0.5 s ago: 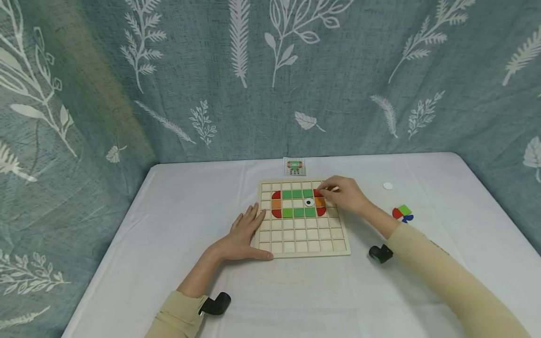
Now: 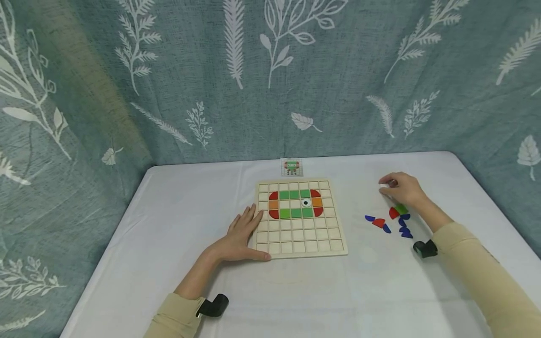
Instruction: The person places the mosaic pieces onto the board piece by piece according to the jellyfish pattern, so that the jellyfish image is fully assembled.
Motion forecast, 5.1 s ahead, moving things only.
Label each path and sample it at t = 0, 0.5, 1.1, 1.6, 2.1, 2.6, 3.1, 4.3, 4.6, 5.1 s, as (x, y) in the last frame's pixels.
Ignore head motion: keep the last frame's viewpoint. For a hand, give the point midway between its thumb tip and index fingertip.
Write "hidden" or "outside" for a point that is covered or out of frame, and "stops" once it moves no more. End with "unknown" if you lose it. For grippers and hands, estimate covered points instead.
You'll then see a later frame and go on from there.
white round eye piece: (384, 186) (374, 187) (365, 195) (342, 195) (283, 205) stops
light green square tile: (402, 209) (402, 209) (402, 209) (402, 209) (402, 209) (402, 209) (402, 209) (395, 210) (390, 211) (386, 212)
right hand: (365, 185) (359, 182) (351, 193) (326, 195) (271, 205) (271, 205) (319, 203) (376, 207) (372, 211) (371, 211)

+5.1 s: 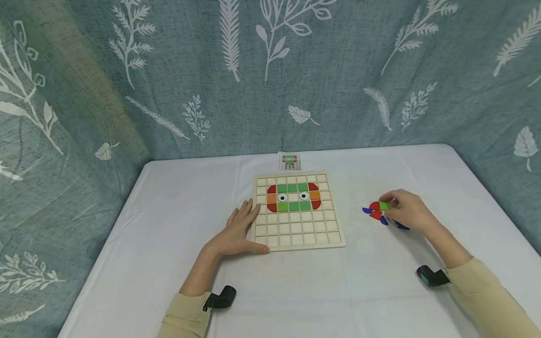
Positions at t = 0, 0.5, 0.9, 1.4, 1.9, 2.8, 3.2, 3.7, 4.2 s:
light green square tile: (384, 206) (366, 200) (307, 217) (295, 217) stops
red quarter-circle tile: (374, 206) (374, 206) (374, 206) (374, 206) (374, 206) (362, 200) (361, 199) (357, 202) (338, 203)
right hand: (368, 205) (352, 200) (297, 217) (286, 217) (350, 201) (350, 203) (337, 201) (343, 206) (325, 206)

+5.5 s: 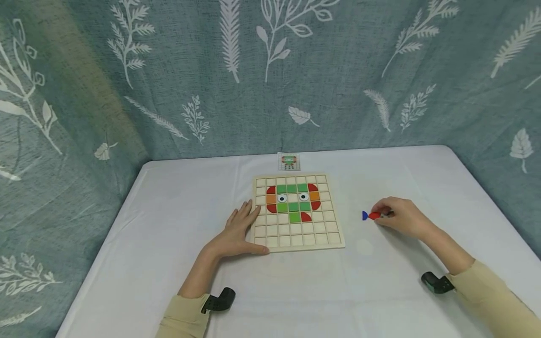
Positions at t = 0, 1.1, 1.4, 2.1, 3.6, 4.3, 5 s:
red quarter-circle tile: (374, 216) (283, 220) stops
blue semicircle tile: (364, 215) (364, 215) (364, 215) (361, 214) (306, 226) stops
blue semicircle tile: (383, 222) (383, 222) (383, 222) (383, 222) (383, 222) (380, 218) (364, 223)
right hand: (360, 216) (272, 220) (279, 213) (346, 214) (312, 215) (359, 219) (352, 222)

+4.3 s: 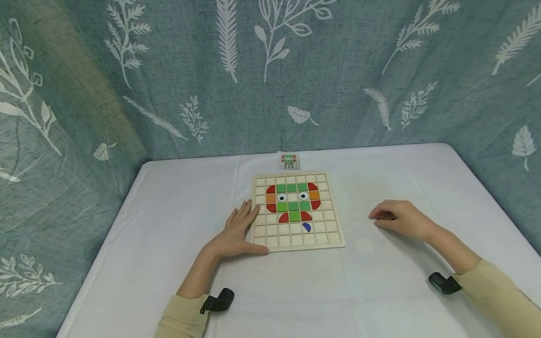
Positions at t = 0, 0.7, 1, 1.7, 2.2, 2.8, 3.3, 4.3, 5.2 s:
blue semicircle tile: (380, 218) (364, 223) (362, 225) (331, 228) (310, 237) stops
blue semicircle tile: (391, 213) (391, 213) (391, 213) (391, 213) (391, 213) (382, 213) (375, 213) (366, 211) (299, 227)
right hand: (359, 219) (352, 222) (348, 225) (316, 229) (295, 238) (344, 211) (357, 214) (349, 212) (282, 228)

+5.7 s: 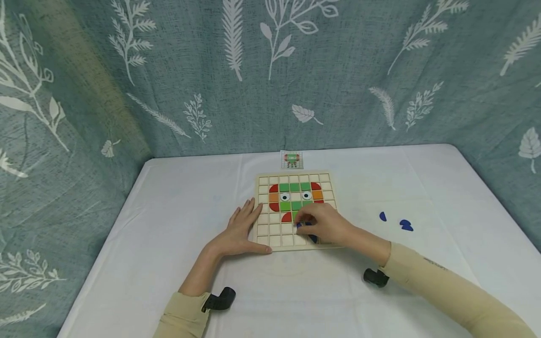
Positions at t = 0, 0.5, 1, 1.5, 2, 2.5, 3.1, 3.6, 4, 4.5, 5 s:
blue semicircle tile: (383, 216) (383, 216) (377, 224) (376, 224) (331, 231) (301, 239) stops
blue semicircle tile: (405, 223) (405, 223) (405, 223) (405, 223) (405, 223) (405, 223) (405, 223) (399, 220) (377, 216) (369, 217) (360, 218)
blue semicircle tile: (407, 228) (407, 228) (407, 228) (407, 228) (407, 228) (407, 228) (407, 228) (403, 223) (382, 233) stops
right hand: (286, 225) (357, 215) (354, 213) (359, 222) (316, 230) (286, 239) (319, 220) (386, 222) (361, 216) (354, 215) (341, 218)

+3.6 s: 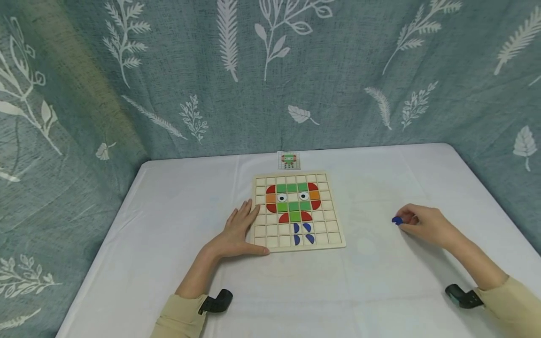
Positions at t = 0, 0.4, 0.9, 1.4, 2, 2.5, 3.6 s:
blue semicircle tile: (396, 220) (374, 216) (366, 217) (357, 217) (283, 227) stops
blue semicircle tile: (400, 223) (378, 233) (378, 233) (378, 233) (378, 233) (378, 233) (368, 229)
right hand: (383, 221) (358, 215) (351, 214) (338, 218) (268, 229) (268, 227) (352, 228)

